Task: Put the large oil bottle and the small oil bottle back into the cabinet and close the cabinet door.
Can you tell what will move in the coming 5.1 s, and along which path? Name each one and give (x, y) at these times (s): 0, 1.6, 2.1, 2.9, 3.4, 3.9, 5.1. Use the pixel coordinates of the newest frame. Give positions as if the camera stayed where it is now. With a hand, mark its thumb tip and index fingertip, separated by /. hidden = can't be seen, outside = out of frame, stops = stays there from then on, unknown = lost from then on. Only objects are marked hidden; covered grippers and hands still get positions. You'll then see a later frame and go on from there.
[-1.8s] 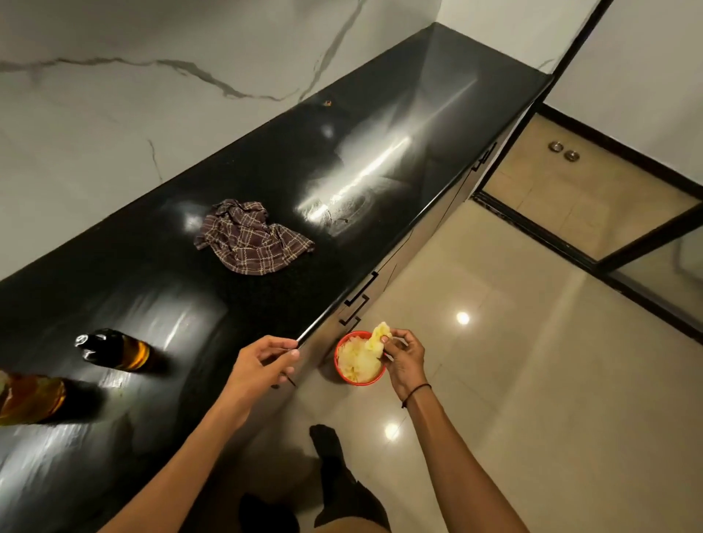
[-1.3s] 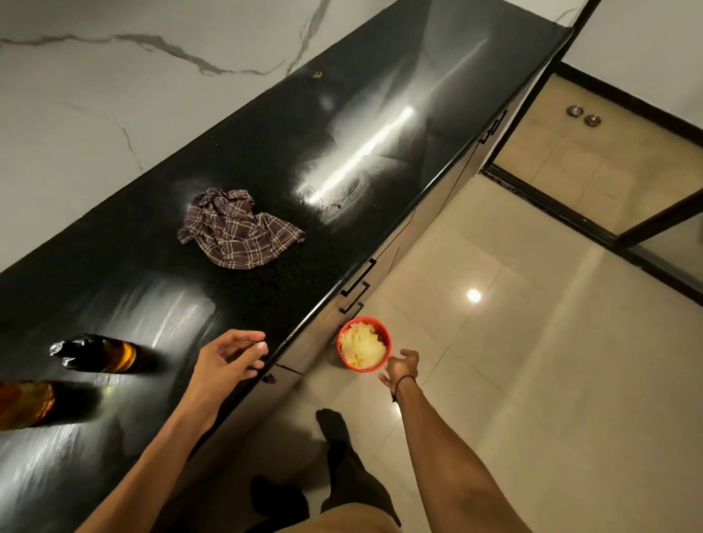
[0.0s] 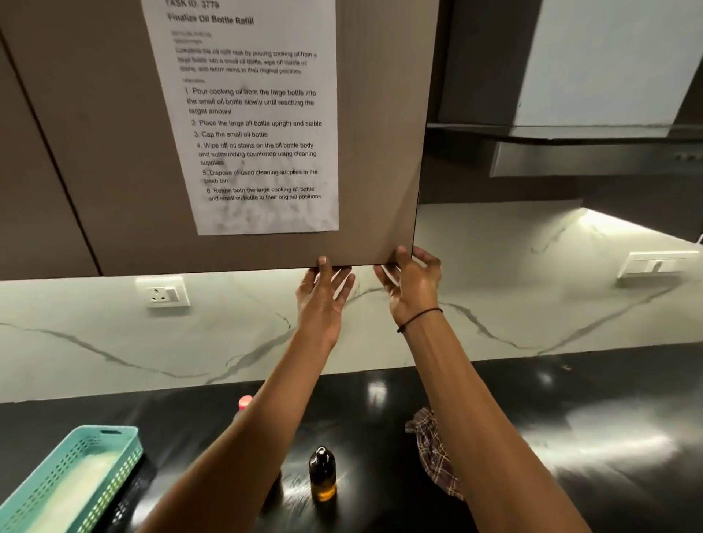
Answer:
large oil bottle with red cap: (244, 415) (244, 415) (244, 415) (244, 415) (252, 437) (198, 278) (218, 143)
brown cabinet door with paper signs: (236, 126) outside outside outside stops

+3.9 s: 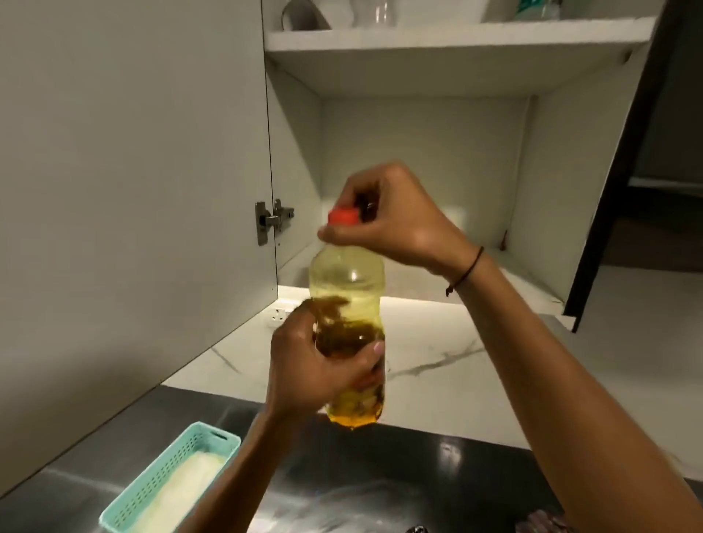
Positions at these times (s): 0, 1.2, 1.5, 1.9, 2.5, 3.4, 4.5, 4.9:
large oil bottle with red cap: (348, 321) (367, 186) stops
small dark oil bottle with black cap: outside outside outside outside outside outside (466, 270) (450, 228)
left hand: (379, 347)/(343, 308) (389, 192)/(360, 179) (387, 196)/(349, 185) (423, 323)/(415, 321) (394, 490)/(392, 482) outside (437, 276)/(449, 289) (439, 227)/(439, 240)
right hand: (319, 234)/(335, 223) (401, 207)/(412, 194) (398, 224)/(407, 214) (436, 283)/(442, 276) (407, 531)/(438, 483) outside (435, 284)/(459, 256) (428, 238)/(448, 230)

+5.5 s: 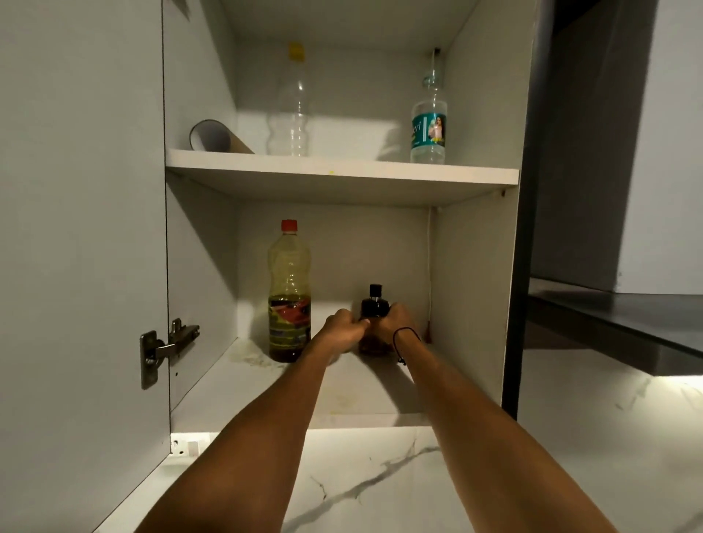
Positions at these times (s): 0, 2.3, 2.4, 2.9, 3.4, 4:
brown cabinet door with paper signs: (79, 253) (358, 179) (366, 168) (343, 176) (332, 175) (349, 166)
left hand: (364, 321)/(359, 329) outside outside (428, 475)/(405, 495) (396, 443)/(368, 493) (326, 368)/(298, 347)

